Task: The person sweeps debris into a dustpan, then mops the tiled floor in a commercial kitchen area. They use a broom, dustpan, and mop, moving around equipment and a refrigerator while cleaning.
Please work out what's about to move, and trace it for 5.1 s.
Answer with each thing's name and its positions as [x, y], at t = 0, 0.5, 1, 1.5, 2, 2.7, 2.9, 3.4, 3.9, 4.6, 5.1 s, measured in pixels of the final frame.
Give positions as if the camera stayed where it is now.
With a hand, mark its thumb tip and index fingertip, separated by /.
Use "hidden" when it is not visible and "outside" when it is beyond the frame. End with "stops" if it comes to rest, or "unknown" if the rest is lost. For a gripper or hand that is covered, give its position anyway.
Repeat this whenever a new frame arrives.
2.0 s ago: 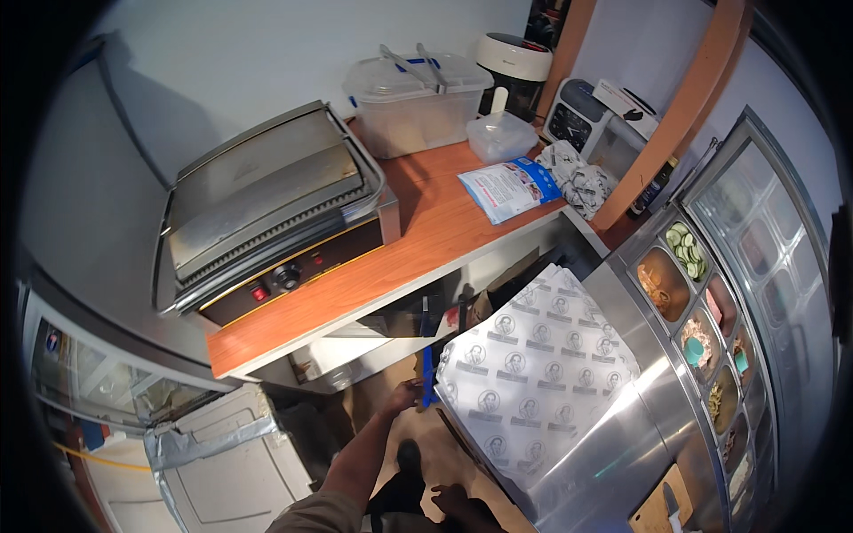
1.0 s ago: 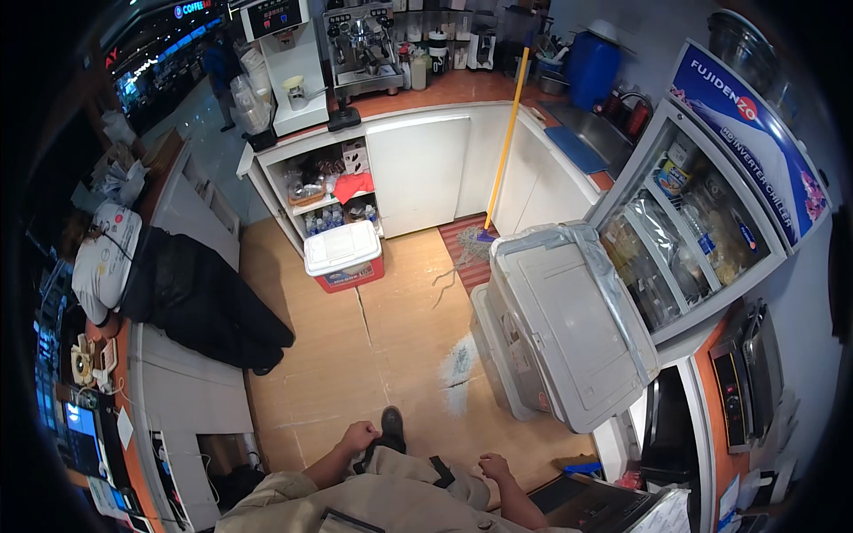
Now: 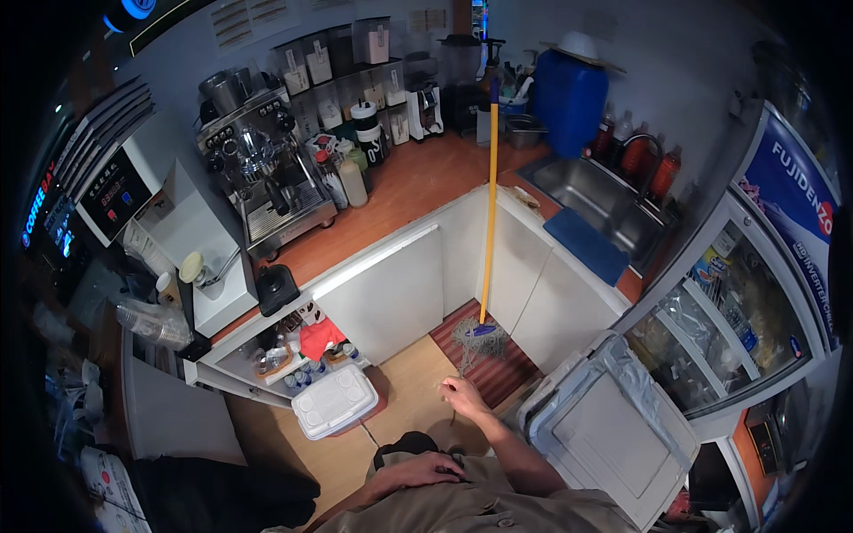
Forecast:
white bowl: [577, 45] [577, 45] [577, 45] [577, 45] [573, 47] [561, 113] [578, 185] [601, 194] [602, 189] [596, 187] [590, 191]
left hand: [457, 482]/[465, 477] [445, 353]/[448, 357] [477, 295]/[482, 299] [483, 208]/[480, 212] [485, 207]/[484, 210] [529, 184]/[533, 186] [561, 181]/[563, 188] [589, 174]/[589, 190] [588, 166]/[592, 183] [581, 164]/[586, 181] [576, 168]/[580, 184]
right hand: [440, 389]/[444, 391] [479, 281]/[475, 284] [568, 201]/[562, 207] [533, 122]/[531, 122] [573, 52]/[566, 33] [559, 131]/[567, 115] [600, 187]/[596, 191] [633, 210]/[645, 209] [630, 206]/[636, 196] [684, 191]/[697, 191] [690, 199]/[699, 191]

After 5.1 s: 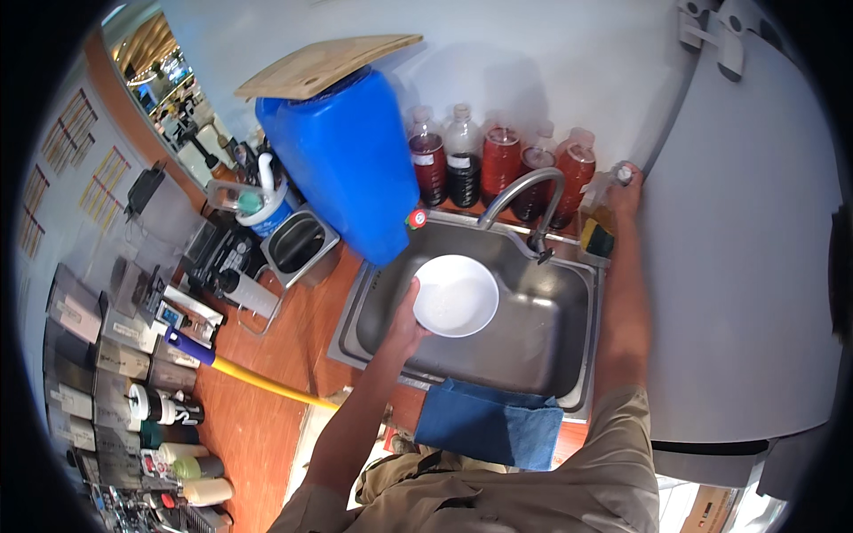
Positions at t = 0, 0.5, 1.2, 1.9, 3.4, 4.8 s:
white bowl: [454, 296] [458, 303] [462, 308] [475, 313] [459, 292] [467, 294]
clear bottle of yellow dish soap: [606, 197] [606, 200] [606, 198] [600, 239] [610, 197] [609, 205]
left hand: [413, 279]/[433, 283] [417, 286]/[436, 291] [424, 290]/[441, 295] [438, 295]/[451, 300] [416, 278]/[437, 281] [434, 283]/[448, 288]
right hand: [613, 185]/[623, 166] [614, 183]/[620, 168] [608, 177]/[619, 167] [585, 255]/[587, 203] [604, 190]/[628, 173] [464, 308]/[465, 307]

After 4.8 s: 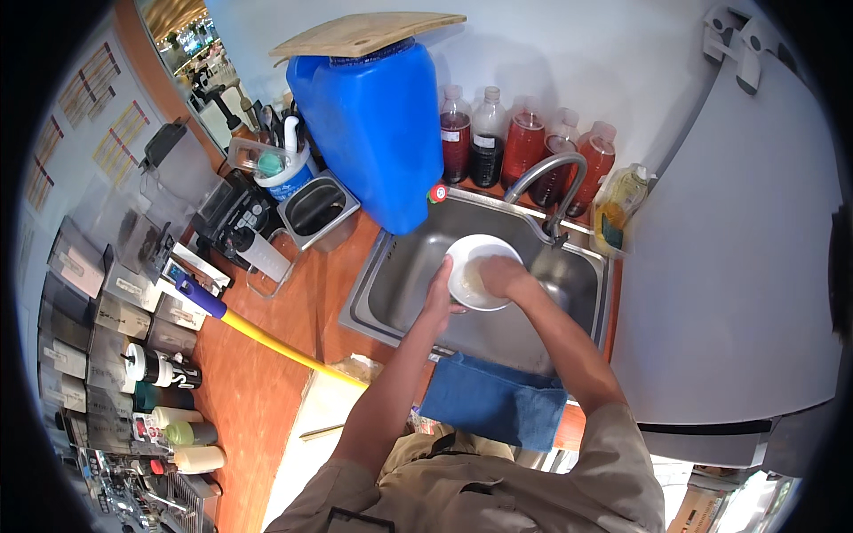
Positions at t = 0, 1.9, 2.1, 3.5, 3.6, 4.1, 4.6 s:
yellow-handled string mop: [280, 346] [400, 352] outside hidden hidden outside outside
white bowl: [480, 272] [419, 522] outside outside outside [543, 368] [454, 265]
left hand: [450, 257]/[461, 264] [398, 494]/[438, 501] outside outside outside [522, 358]/[524, 331] [431, 252]/[431, 248]
right hand: [476, 285]/[477, 285] [348, 387]/[359, 383] [470, 526]/[470, 522] unknown

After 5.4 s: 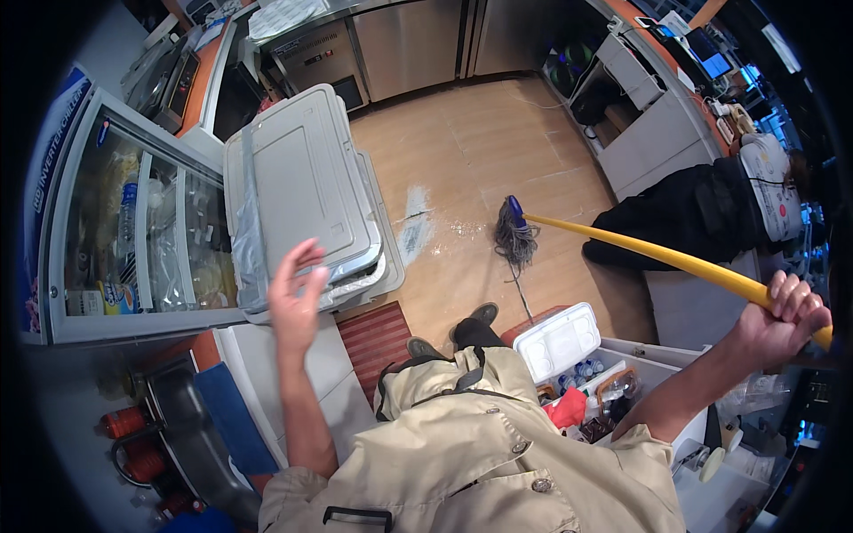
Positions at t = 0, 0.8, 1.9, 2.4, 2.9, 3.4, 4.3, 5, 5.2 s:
yellow-handled string mop: [640, 247] [597, 299] [593, 273] [533, 160] [608, 226] [584, 150] [546, 138] [544, 149] [573, 174]
white cabinet door: [660, 354] [660, 354] [660, 354] [660, 354] [660, 354] [660, 354] [660, 354] [677, 340] [713, 298]
left hand: [321, 284]/[312, 255] [596, 345]/[597, 342] [605, 328]/[603, 328] [520, 194]/[520, 189] [602, 277]/[601, 277] [566, 186]/[566, 183] [551, 140]/[552, 131] [551, 156]/[546, 148] [580, 185]/[572, 176]
right hand: [825, 322]/[800, 319] [761, 401]/[748, 384] [782, 359]/[762, 359] [632, 205]/[619, 219] [765, 267]/[747, 271] [680, 193]/[671, 206] [659, 243]/[657, 261] [702, 358]/[701, 361] [696, 267]/[685, 265]

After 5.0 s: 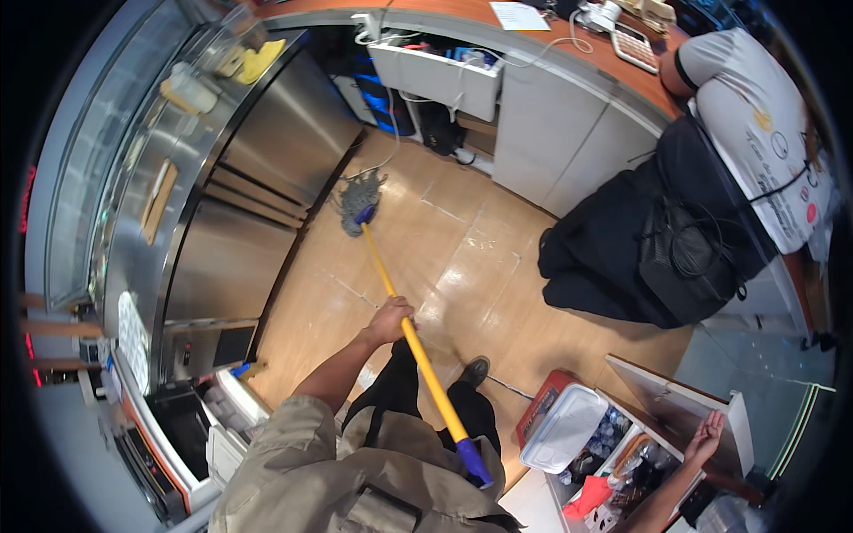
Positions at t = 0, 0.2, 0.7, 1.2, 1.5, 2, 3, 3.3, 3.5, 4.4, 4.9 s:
yellow-handled string mop: [407, 328] [453, 349] [544, 414] [431, 229] [501, 304] [401, 180] [451, 217] [345, 176] [320, 208] [251, 250] [283, 205]
white cabinet door: [680, 410] [711, 378] [711, 378] [711, 378] [711, 378] [711, 378] [711, 378] [711, 378] [711, 378] hidden hidden
left hand: [420, 331]/[408, 323] [470, 359]/[454, 352] [554, 452]/[550, 446] [454, 251]/[451, 245] [529, 349]/[528, 346] [438, 214]/[438, 211] [495, 263]/[497, 259] [389, 206]/[386, 204] [365, 238]/[362, 236] [306, 264]/[301, 267] [359, 221]/[351, 219]
right hand: [713, 425]/[717, 414] [648, 458]/[640, 432] unknown

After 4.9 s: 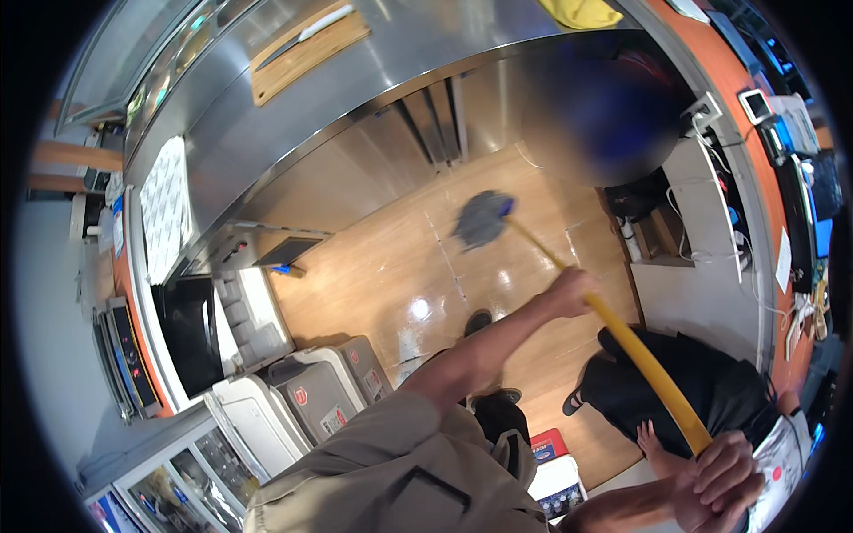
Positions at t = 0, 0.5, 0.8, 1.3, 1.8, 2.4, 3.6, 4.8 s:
yellow-handled string mop: [590, 297] [495, 297] [386, 302] [457, 267] [533, 273] [465, 233] [315, 295] [314, 210]
left hand: [587, 307]/[582, 298] [514, 298]/[509, 294] [402, 297]/[393, 301] [472, 272]/[469, 268] [546, 282]/[543, 277] [465, 244]/[458, 243] [348, 288]/[332, 289] [373, 197]/[368, 194]
right hand: [731, 493]/[711, 492] [698, 411]/[692, 415] [512, 316]/[516, 339] [677, 324]/[665, 347] [761, 408]/[737, 415] [649, 251]/[644, 274] [340, 256]/[347, 265] [241, 33]/[271, 32]

